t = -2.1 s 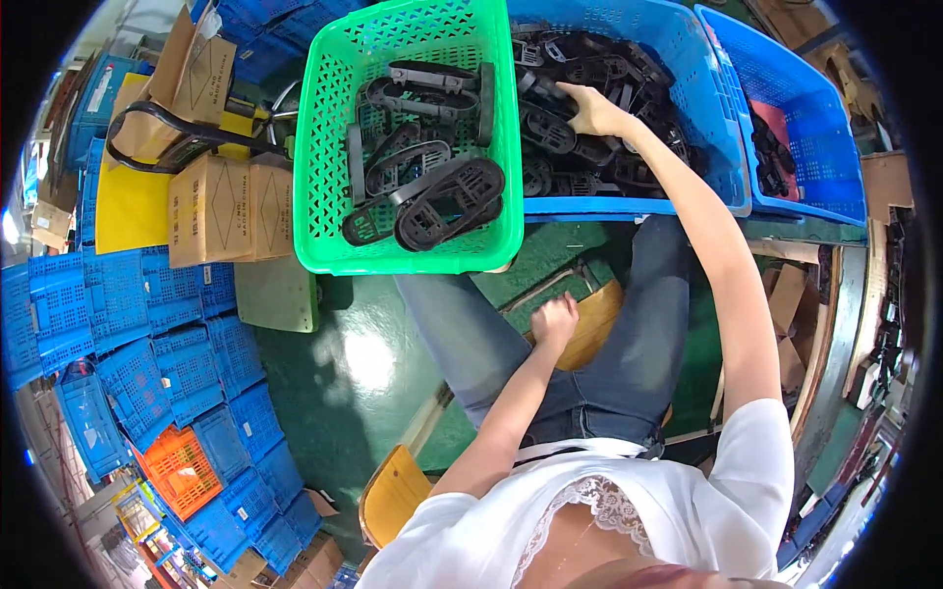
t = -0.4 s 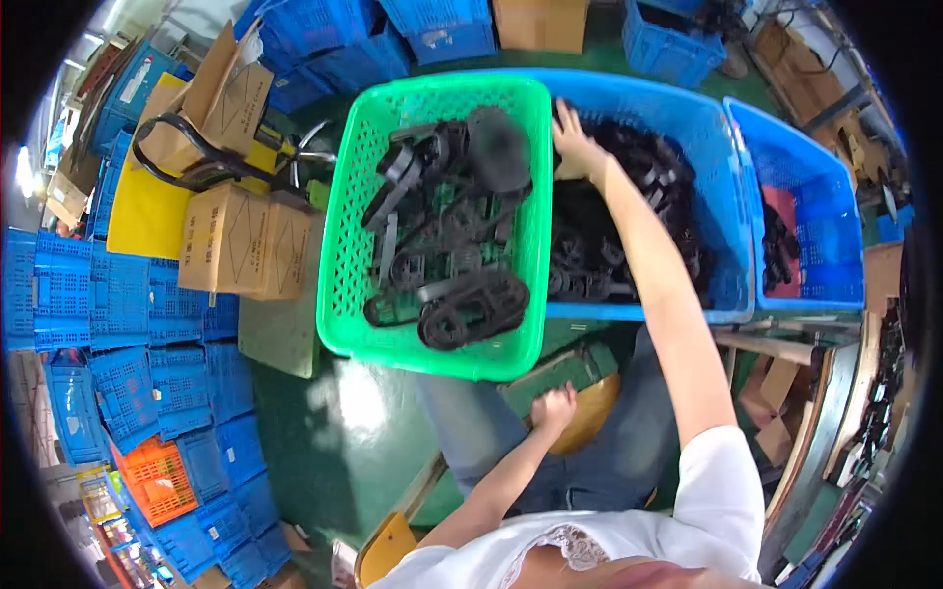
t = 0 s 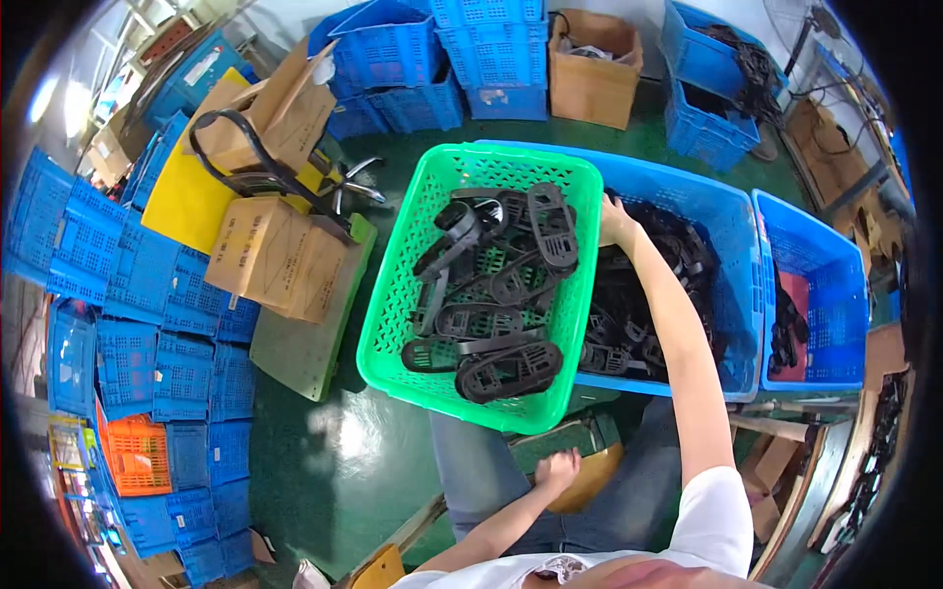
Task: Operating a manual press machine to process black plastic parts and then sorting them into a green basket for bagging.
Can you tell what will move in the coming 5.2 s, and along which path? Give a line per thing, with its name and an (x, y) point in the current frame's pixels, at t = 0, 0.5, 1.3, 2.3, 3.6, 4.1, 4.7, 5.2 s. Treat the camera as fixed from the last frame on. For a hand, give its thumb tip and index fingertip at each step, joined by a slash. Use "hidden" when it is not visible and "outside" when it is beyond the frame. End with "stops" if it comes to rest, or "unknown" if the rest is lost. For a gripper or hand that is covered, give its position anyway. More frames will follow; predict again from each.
bunch of black plastic parts: hidden hidden hidden (668, 254) (485, 273) stops
black oval plastic part: hidden hidden hidden hidden hidden hidden (591, 245) (599, 264)
right hand: (584, 250)/(580, 192) (591, 251)/(579, 197) (589, 263)/(594, 227) (664, 275)/(662, 254) (582, 252)/(601, 197) (576, 262)/(589, 219) (585, 276)/(589, 238) (605, 285)/(598, 242)

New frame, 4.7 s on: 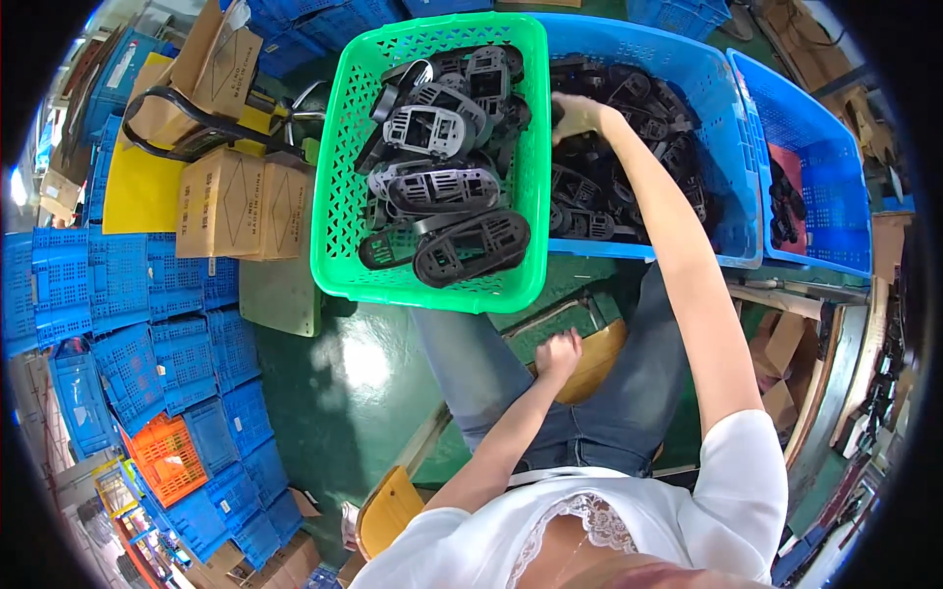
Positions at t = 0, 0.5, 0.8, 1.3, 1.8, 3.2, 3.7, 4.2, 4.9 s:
black oval plastic part: (557, 113) (569, 132) (681, 60) (456, 70) (467, 119) (467, 119) (467, 119) hidden hidden
bunch of black plastic parts: hidden hidden hidden hidden hidden (575, 99) (646, 51) (428, 79) (430, 75)
right hand: (554, 144)/(552, 106) (578, 152)/(563, 108) (643, 81)/(649, 58) (430, 137)/(435, 48) (486, 131)/(476, 112) (577, 149)/(559, 114) (637, 76)/(647, 48) (439, 133)/(407, 76) (612, 148)/(602, 88)

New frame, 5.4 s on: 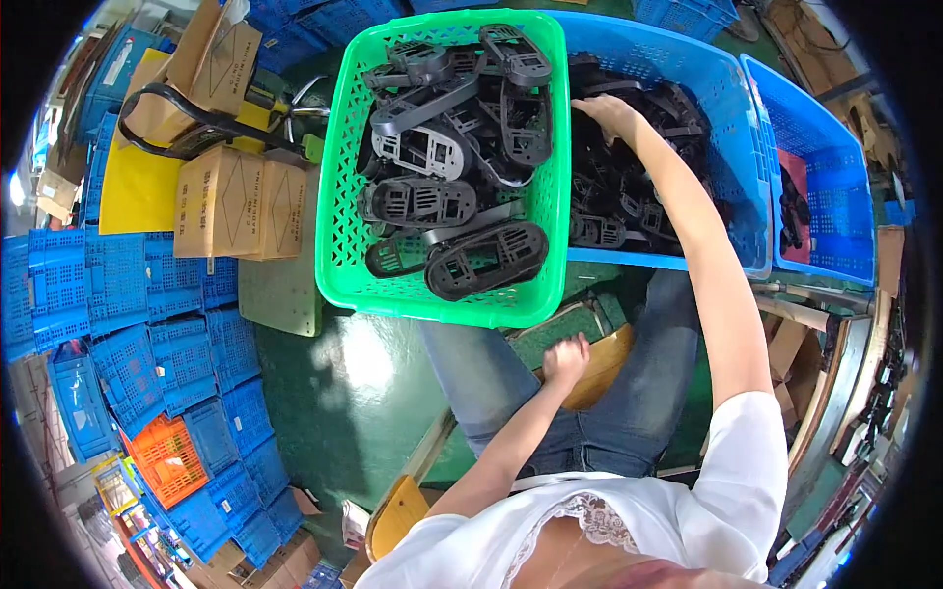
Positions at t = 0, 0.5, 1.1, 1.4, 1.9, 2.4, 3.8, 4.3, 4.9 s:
bunch of black plastic parts: hidden hidden hidden hidden (601, 147) (658, 89) (440, 211) stops
right hand: (609, 140)/(567, 101) (611, 162)/(581, 128) (610, 162)/(587, 126) (609, 163)/(589, 126) (608, 169)/(587, 130) (676, 118)/(658, 57) (557, 226)/(554, 155) (555, 217)/(548, 167) (574, 214)/(550, 174)

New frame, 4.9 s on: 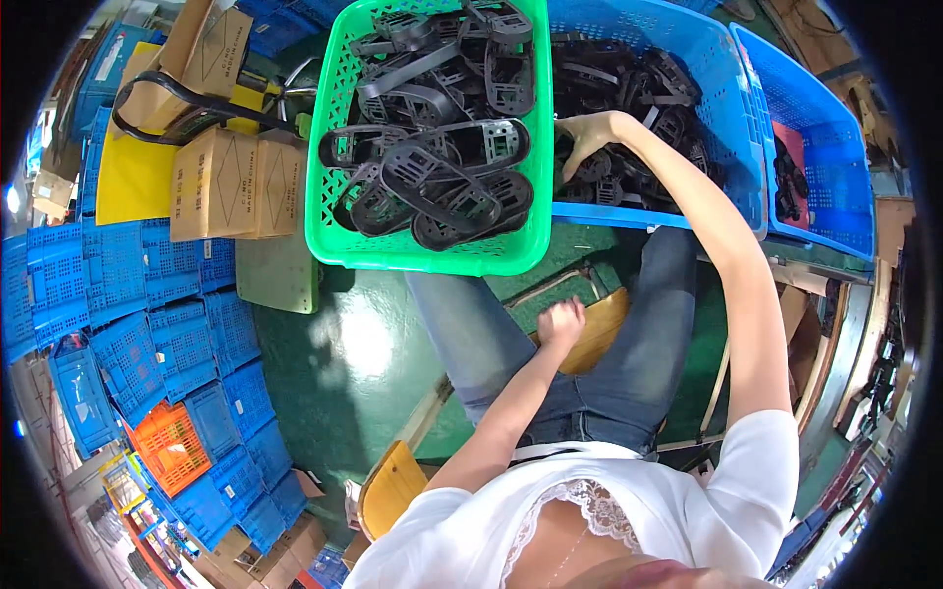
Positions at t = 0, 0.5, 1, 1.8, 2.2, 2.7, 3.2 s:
green plastic basket: (432, 125) (432, 125) (432, 125) (432, 125) (432, 125) (411, 122) (428, 121)
bunch of black plastic parts: (427, 168) (427, 168) (427, 168) (427, 168) (427, 168) (407, 168) (414, 171)
bunch of black plastic parts: (567, 147) (588, 144) (634, 9) (390, 91) (390, 91) (405, 73) (447, 84)
left hand: (575, 299)/(569, 313) (576, 298)/(571, 311) (578, 296)/(573, 310) (579, 295)/(574, 311) (580, 297)/(574, 313) (567, 279)/(566, 282) (394, 247)/(417, 202)
right hand: (566, 176)/(542, 138) (587, 177)/(569, 140) (643, 5)/outside (411, 42)/outside outside (520, 91)/(517, 90) (526, 128)/(519, 124)

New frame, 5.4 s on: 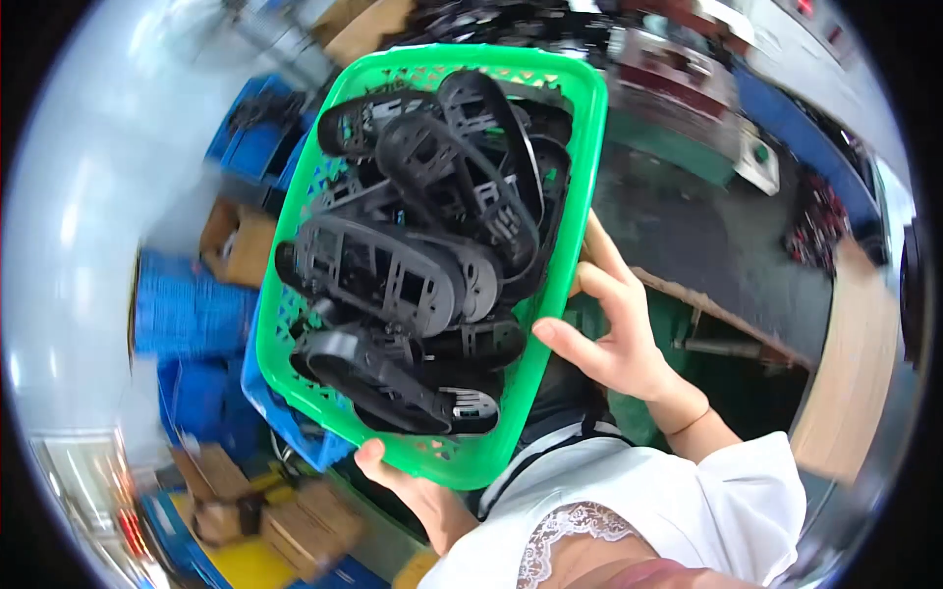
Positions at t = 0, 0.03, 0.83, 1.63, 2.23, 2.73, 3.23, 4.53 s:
green plastic basket: (435, 262) (447, 253) (788, 290) (869, 280) (867, 270) (867, 264) (872, 263) (811, 250)
bunch of black plastic parts: (449, 169) (465, 161) (833, 281) hidden hidden hidden hidden hidden
bunch of black plastic parts: (380, 324) (388, 315) (746, 254) hidden hidden hidden hidden hidden
black oval plastic part: hidden hidden hidden hidden (855, 331) (789, 323) stops
pile of black plastic parts: hidden hidden hidden (862, 257) (856, 243) (854, 237) (854, 284) (822, 316)
left hand: (373, 443)/(378, 402) (377, 436)/(383, 399) (618, 275)/(647, 263) (831, 218)/(833, 224) (822, 208)/(827, 216) (813, 192)/(816, 192) (818, 230)/(827, 203) (813, 215)/(815, 167)
right hand: (540, 331)/(569, 307) (550, 331)/(582, 308) (772, 363)/(767, 363) (856, 299)/(857, 294) (833, 342)/(821, 344) (848, 373)/(856, 390) (831, 364)/(832, 367) (854, 346)/(865, 345)

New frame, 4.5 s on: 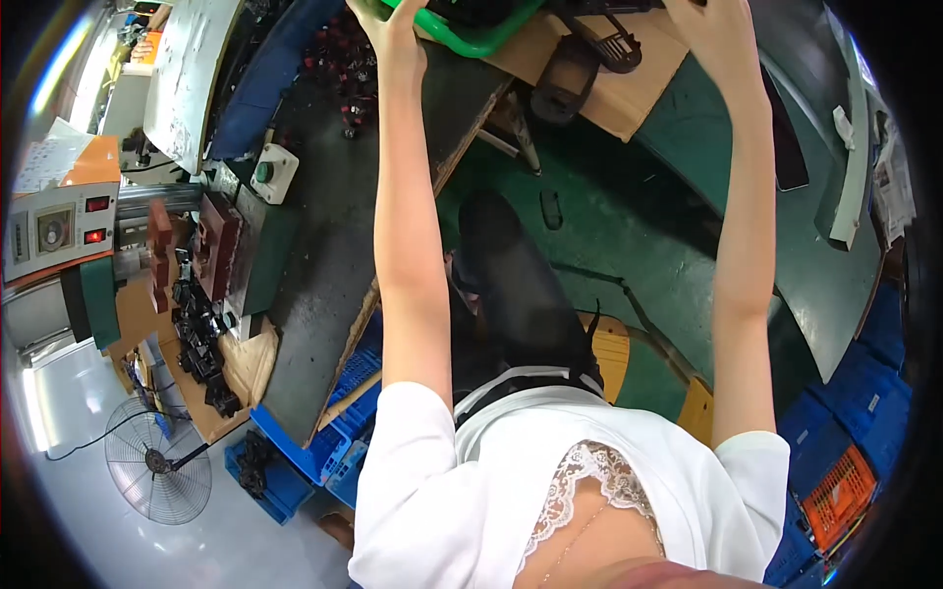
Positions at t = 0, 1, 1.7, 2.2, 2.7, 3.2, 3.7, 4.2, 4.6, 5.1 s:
green plastic basket: (464, 21) outside outside outside outside hidden outside (133, 129) (113, 164) (304, 94)
pile of black plastic parts: (582, 18) outside outside outside outside outside outside outside outside hidden
right hand: outside outside (502, 86)/(487, 34) (513, 59)/(500, 41) (514, 55)/(508, 43) (518, 37)/(516, 31) outside (537, 57)/(541, 41) (696, 87)/(705, 76) (749, 267)/(733, 277)

